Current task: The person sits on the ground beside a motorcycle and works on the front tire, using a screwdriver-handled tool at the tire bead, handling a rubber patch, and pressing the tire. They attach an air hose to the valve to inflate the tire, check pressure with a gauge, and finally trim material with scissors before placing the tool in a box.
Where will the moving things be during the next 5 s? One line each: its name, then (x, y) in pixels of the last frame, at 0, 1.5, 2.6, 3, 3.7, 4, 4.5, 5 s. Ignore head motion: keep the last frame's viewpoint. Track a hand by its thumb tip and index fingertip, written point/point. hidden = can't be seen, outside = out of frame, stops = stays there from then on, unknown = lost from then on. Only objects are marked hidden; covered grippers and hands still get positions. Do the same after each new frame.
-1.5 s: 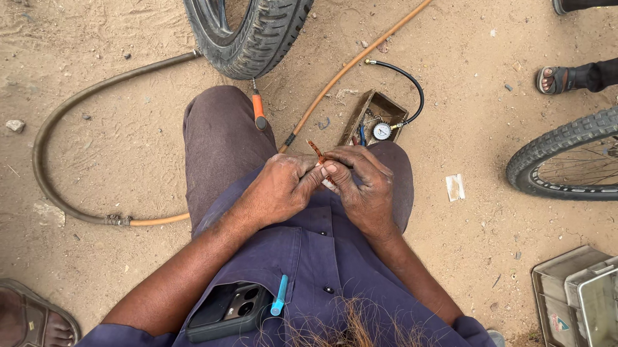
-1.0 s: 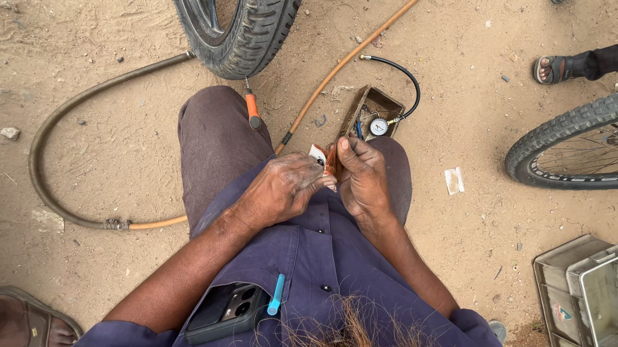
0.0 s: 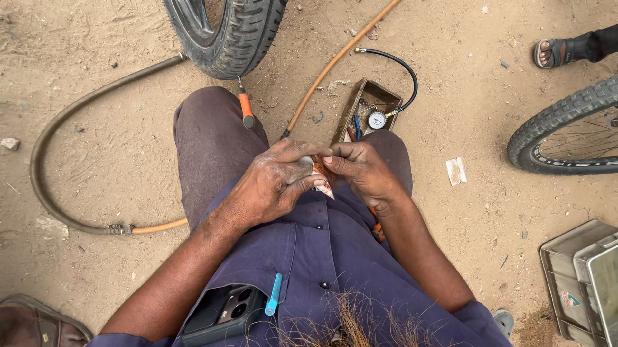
white packet of tire plug strips: (320, 174) (318, 134) (366, 120) stops
orange T-handle plug insertion needle: (378, 228) (378, 228) (378, 228) (395, 235) (351, 222) (338, 202) (309, 196) (318, 196)
left hand: (322, 183)/(317, 175) (299, 154)/(303, 137) (265, 145)/(261, 129) (258, 151)/(260, 143) (309, 157)/(317, 162) (312, 178)/(321, 172) (309, 179)/(316, 158) (309, 186)/(316, 191)
right hand: (328, 151)/(321, 155) (364, 148)/(358, 125) (369, 122)/(379, 115) (351, 204)/(362, 189) (301, 183)/(302, 171) (323, 195)/(324, 190) (314, 205)/(314, 187) (317, 200)/(339, 141)

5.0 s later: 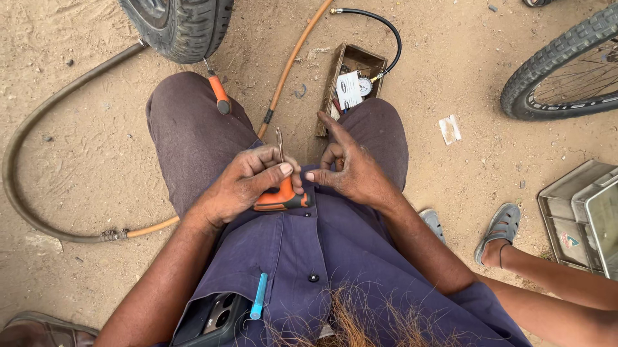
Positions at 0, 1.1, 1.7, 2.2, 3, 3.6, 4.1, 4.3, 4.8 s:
brown tire plug strip: hidden (318, 151) (331, 136) (311, 134) (313, 134) (314, 138) (308, 145) (301, 153) (295, 156)
orange T-handle plug insertion needle: (284, 191) (263, 168) (269, 170) (278, 180) (279, 166) (283, 155) (279, 161) (274, 168) (275, 169)
left hand: (296, 167)/(305, 171) (307, 156)/(299, 156) (295, 169)/(294, 153) (302, 184)/(292, 173) (306, 168)/(310, 156) (289, 181)/(295, 144) (289, 181)/(289, 156) (291, 183)/(292, 167) (294, 186)/(291, 180)
right hand: (308, 179)/(323, 114) (315, 166)/(313, 148) (332, 140)/(334, 134) (311, 142)/(313, 139) (313, 142)/(312, 139) (317, 146)/(318, 140) (303, 145)/(308, 142) (297, 145)/(300, 139) (289, 143)/(293, 147)

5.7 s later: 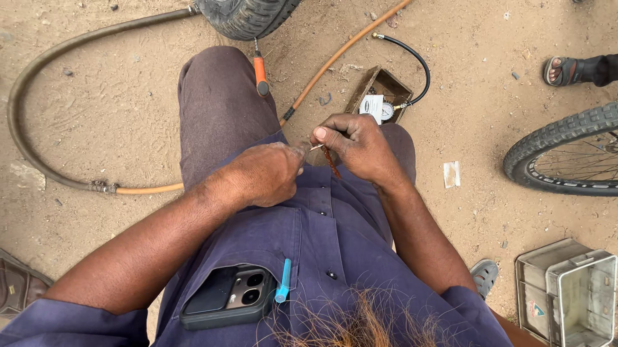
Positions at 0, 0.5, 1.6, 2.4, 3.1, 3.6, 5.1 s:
brown tire plug strip: (329, 160) (327, 165) outside outside outside outside outside
orange T-handle plug insertion needle: (311, 149) (313, 164) outside outside outside outside outside
orange T-handle tire reamer: (260, 71) (260, 71) (260, 71) (260, 71) (316, 70) (330, 54) (335, 105)
left hand: (294, 175)/(295, 157) (299, 190)/(295, 184) (288, 9)/outside outside outside outside outside
right hand: (316, 133)/(315, 139) (309, 128)/(309, 140) (297, 95)/(279, 107) (321, 71)/(358, 12) (311, 77)/(336, 47) (315, 69)/(348, 21) (337, 127)/(330, 114)

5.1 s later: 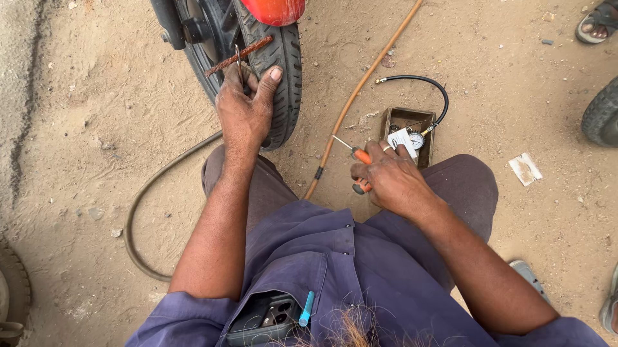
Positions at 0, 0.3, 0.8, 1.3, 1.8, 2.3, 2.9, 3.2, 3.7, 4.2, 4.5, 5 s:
brown tire plug strip: (238, 56) (270, 106) (296, 112) (295, 110) (300, 108) (311, 118) hidden hidden hidden hidden hidden hidden
orange T-handle plug insertion needle: (241, 77) (272, 122) (314, 165) (326, 156) (316, 148) (320, 152) (309, 163) (332, 149) (328, 159) (320, 153) (308, 154) (330, 136)
orange T-handle tire reamer: (363, 162) (407, 163) stops
motorcycle front wheel with black tire: (246, 53) (246, 53) (246, 53) (246, 53) (246, 53) (255, 75) (271, 85) (263, 84) (268, 72) (270, 71) (273, 66) (268, 63)
left hand: (278, 71)/(254, 92) (285, 112)/(284, 121) (302, 120)/(313, 136) (304, 120)/(324, 130) (276, 115)/(283, 118) (304, 75)/(283, 47) (304, 100)/(271, 59) (304, 116)/(267, 67) (310, 99)/(277, 63) (302, 91)/(275, 58) (294, 76)/(273, 47) (306, 82)/(269, 46)
right hand: (370, 183)/(359, 174) (362, 197)/(370, 150) (317, 202)/(328, 140) (344, 167)/(336, 143) (314, 159)/(317, 121) (336, 166)/(328, 129) (317, 165)/(318, 139) (323, 166)/(325, 164) (324, 168)/(325, 167) (319, 164)/(320, 165) (314, 152)/(319, 143) (322, 148)/(321, 151)

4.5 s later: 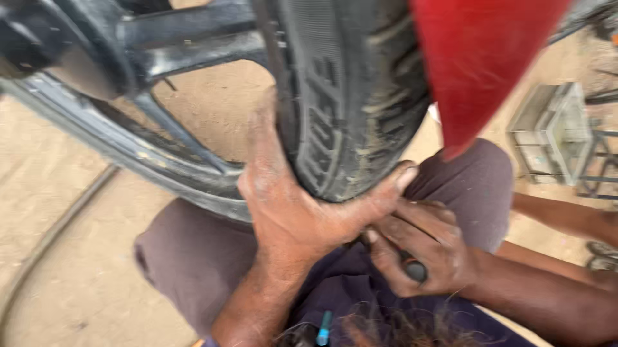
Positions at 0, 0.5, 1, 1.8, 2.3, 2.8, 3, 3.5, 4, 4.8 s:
orange T-handle plug insertion needle: (408, 262) (411, 216) (420, 222) (379, 217) (422, 193) (369, 181) (369, 181) (337, 185) (380, 230) (353, 143)
motorcycle front wheel with black tire: (222, 77) (204, 77) (213, 82) (215, 111) (188, 27) (116, 38) (161, 51) (209, 117) (256, 138) (259, 154)
left hand: (400, 176)/(288, 87) (407, 173)/(283, 88) (412, 175)/(284, 88) (416, 153)/(269, 65) (412, 162)/(291, 70) (387, 117)/(254, 53) (393, 99)/(256, 37) (365, 106)/(267, 66) (358, 125)/(285, 108) (295, 109)/(208, 94)
right hand: (380, 233)/(382, 218) (381, 219)/(373, 218) (395, 218)/(402, 214) (370, 193)/(391, 196) (392, 194)/(411, 198) (421, 174)/(364, 191) (391, 178)/(342, 170) (322, 216)/(329, 199) (389, 293)/(405, 275) (346, 151)/(342, 132)

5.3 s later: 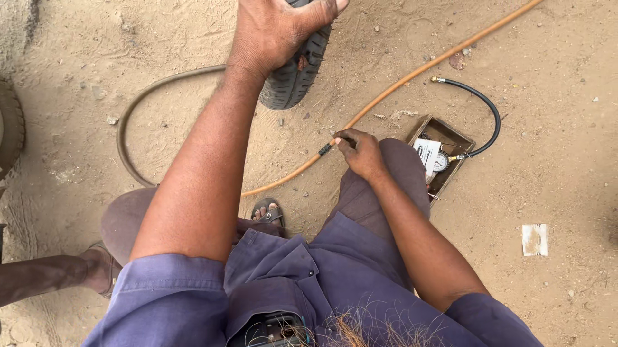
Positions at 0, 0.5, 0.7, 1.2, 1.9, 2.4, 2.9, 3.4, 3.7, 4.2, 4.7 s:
long orange and brown air hose: (324, 149) (324, 149) (324, 149) (324, 149) (326, 150) (540, 84) (528, 188) (389, 203) (283, 189) stops
motorcycle front wheel with black tire: (295, 58) (278, 22) (269, 28) (193, 8) outside outside outside outside outside outside outside
left hand: (338, 13)/outside (355, 10)/outside (334, 11)/outside outside outside unknown
right hand: (335, 138)/(336, 133) (358, 155)/(360, 148) (377, 165)/(380, 159) (419, 140)/(423, 134) (302, 169)/(300, 163) (512, 122)/(510, 121) (339, 142)/(356, 122) (374, 227)/(372, 221) (395, 180)/(404, 168) (264, 92)/(272, 82) (224, 3)/(209, 4)

